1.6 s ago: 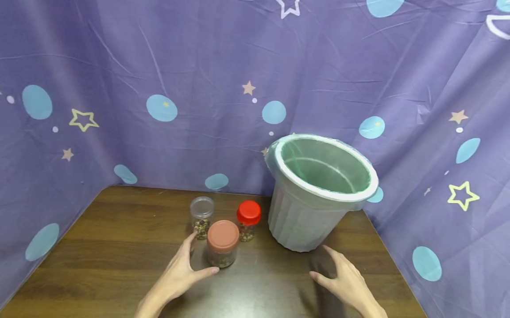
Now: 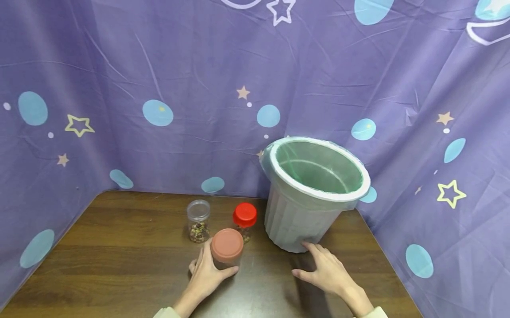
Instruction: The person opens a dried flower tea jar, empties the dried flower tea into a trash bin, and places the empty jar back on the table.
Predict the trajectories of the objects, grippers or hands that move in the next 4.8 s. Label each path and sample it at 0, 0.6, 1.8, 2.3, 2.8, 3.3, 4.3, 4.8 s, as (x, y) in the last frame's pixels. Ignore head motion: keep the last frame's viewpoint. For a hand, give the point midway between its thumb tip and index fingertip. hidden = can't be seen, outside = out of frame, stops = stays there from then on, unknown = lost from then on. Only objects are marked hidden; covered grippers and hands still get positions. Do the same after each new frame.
clear plastic tea jar: (226, 260) (240, 264) (270, 262) (278, 268) (277, 267) (276, 268) (272, 266) (270, 263)
salmon-pink jar lid: (227, 243) (247, 250) (283, 256) (289, 255) (288, 252) (288, 255) (287, 261) (284, 259)
dried flower tea: (226, 263) (238, 267) (266, 265) hidden hidden hidden (267, 267) (265, 265)
left hand: (221, 252) (238, 259) (271, 263) (277, 266) (277, 265) (277, 269) (273, 264) (270, 261)
right hand: (291, 256) (287, 255) (277, 243) (278, 247) (277, 244) (276, 246) stops

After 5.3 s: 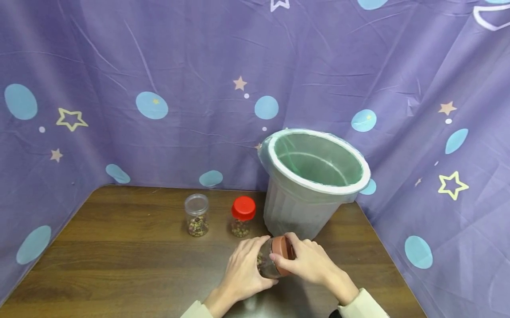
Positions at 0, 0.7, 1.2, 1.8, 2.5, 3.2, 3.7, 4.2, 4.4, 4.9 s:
right hand: (271, 248) (270, 255) (272, 245) (275, 241) (270, 247) (282, 231) (280, 243) (275, 241) stops

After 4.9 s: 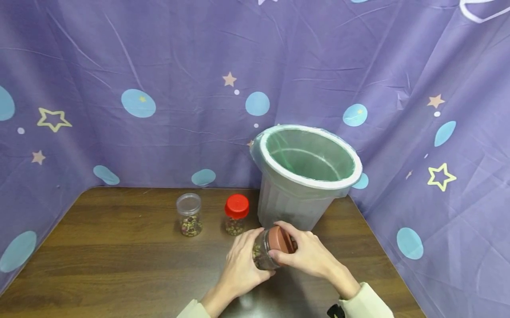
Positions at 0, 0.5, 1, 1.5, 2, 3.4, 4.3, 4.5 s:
salmon-pink jar lid: (280, 243) (282, 244) (288, 239) (296, 236) (301, 240) (314, 252) (311, 256) (310, 257)
dried flower tea: (257, 253) (256, 252) (253, 252) (250, 252) (248, 253) (245, 251) stops
left hand: (263, 251) (262, 250) (258, 249) (255, 247) (252, 247) stops
right hand: (266, 238) (268, 241) (275, 236) (285, 234) (291, 239) (305, 251) (303, 256) (302, 257)

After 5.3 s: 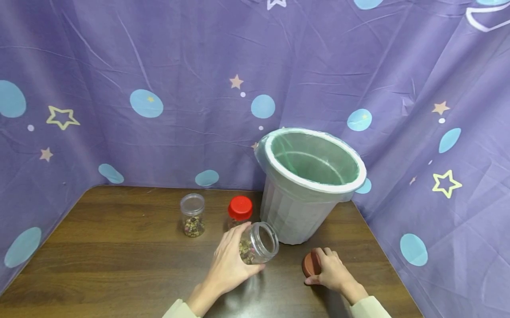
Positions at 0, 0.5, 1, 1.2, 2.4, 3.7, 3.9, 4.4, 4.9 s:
clear plastic tea jar: (257, 244) (256, 242) (250, 239) (247, 235) (242, 201) (239, 165) (239, 164) (230, 155) (234, 145)
dried flower tea: (247, 250) (245, 248) (239, 246) (236, 242) (230, 209) (229, 175) (229, 174) (221, 166) (222, 155)
left hand: (252, 244) (251, 243) (245, 240) (242, 236) (238, 202) (235, 168) (235, 167) (226, 157) (229, 147)
right hand: (303, 268) (303, 263) (306, 253) (301, 248) (303, 203) (352, 164) (354, 171) (349, 180) (353, 178)

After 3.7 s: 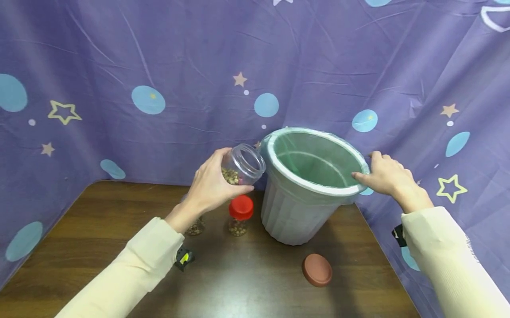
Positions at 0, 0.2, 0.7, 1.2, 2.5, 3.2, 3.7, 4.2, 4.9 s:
clear plastic tea jar: (241, 166) (241, 165) (233, 155) (237, 145) (273, 137) (280, 139) (288, 143) (293, 147) (299, 154)
dried flower tea: (231, 176) (231, 175) (223, 166) (225, 154) (266, 150) (274, 151) (278, 152) (282, 153) (287, 161)
left hand: (238, 168) (237, 167) (229, 157) (232, 147) (261, 136) (261, 132) (265, 132) (277, 134) (292, 138)
right hand: (356, 166) (358, 173) (352, 183) (356, 180) stops

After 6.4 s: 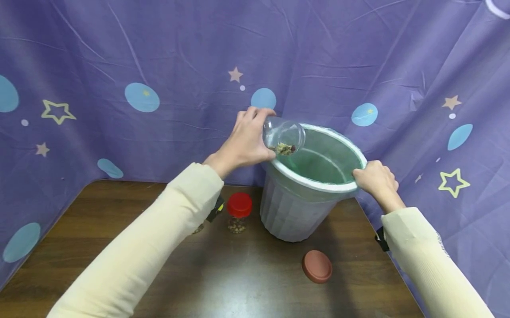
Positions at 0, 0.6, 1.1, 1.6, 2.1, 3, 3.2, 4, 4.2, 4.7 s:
clear plastic tea jar: (283, 135) (282, 134) (279, 131) (281, 132) (287, 136) (293, 140) (291, 139) (310, 149) (310, 149) (311, 153)
left hand: (269, 135) (266, 129) (264, 124) (271, 124) (279, 127) (287, 132) (284, 129) (305, 148) (306, 150) (306, 153)

